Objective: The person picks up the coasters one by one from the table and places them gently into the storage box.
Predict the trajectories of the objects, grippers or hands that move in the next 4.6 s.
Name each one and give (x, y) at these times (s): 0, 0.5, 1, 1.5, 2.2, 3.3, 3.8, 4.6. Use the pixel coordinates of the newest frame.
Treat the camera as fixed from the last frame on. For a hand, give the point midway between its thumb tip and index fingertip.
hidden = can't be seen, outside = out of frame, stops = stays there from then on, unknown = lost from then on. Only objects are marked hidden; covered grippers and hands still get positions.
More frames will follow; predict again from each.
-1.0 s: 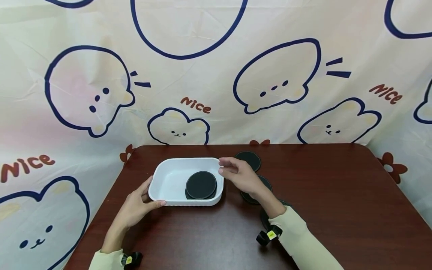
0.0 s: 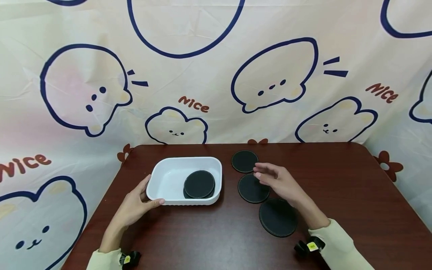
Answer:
right hand: (251, 170) (266, 174) (279, 181) (284, 186) (276, 204) (276, 207) (281, 203) (281, 203)

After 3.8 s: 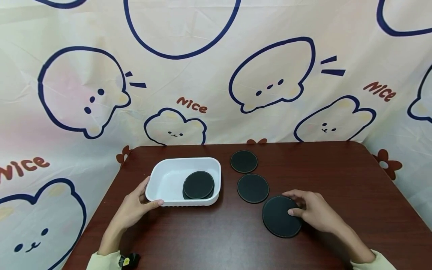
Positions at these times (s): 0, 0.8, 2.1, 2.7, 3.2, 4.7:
round black coaster: (282, 217) (282, 216) (268, 198) (256, 188) (245, 184) (207, 176)
right hand: (280, 203) (280, 202) (274, 185) (263, 177) (252, 173) (215, 165)

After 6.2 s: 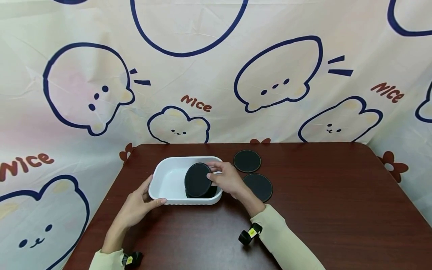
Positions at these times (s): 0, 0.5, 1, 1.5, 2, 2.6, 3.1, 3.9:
right hand: (201, 170) (207, 165) (226, 163) (247, 163) (260, 165) (258, 171) (254, 180) (254, 181)

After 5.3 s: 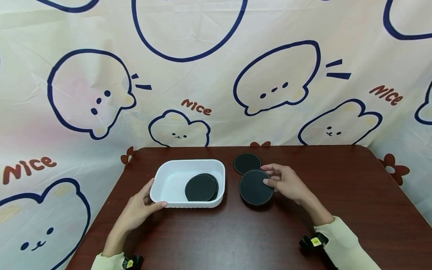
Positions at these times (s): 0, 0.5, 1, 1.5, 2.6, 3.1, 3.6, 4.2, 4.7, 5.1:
round black coaster: (257, 187) (255, 184) (252, 179) (245, 177) (221, 175) (212, 177) (205, 178) (200, 182) (202, 185) (203, 186)
right hand: (258, 175) (258, 173) (257, 168) (249, 165) (227, 164) (218, 166) (210, 168) (203, 171) (201, 169) (213, 163)

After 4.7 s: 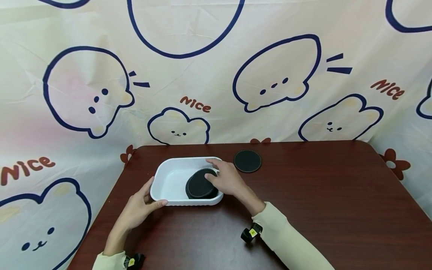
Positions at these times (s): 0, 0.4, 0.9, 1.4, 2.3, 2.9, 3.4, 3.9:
right hand: (201, 167) (213, 161) (234, 156) (244, 153) (246, 151) (243, 156) (245, 157) (242, 160)

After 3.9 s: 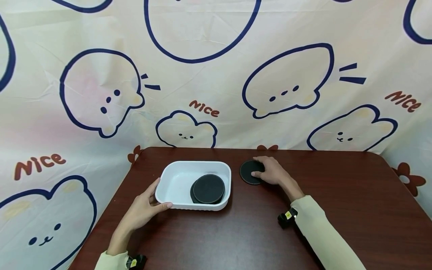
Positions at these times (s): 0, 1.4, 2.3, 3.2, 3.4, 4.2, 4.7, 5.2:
round black coaster: (254, 172) (257, 182) (257, 184) (238, 177) (232, 177) (214, 179) (209, 181) (208, 184)
right hand: (249, 166) (256, 169) (257, 170) (242, 164) (237, 165) (220, 167) (214, 169) (210, 172)

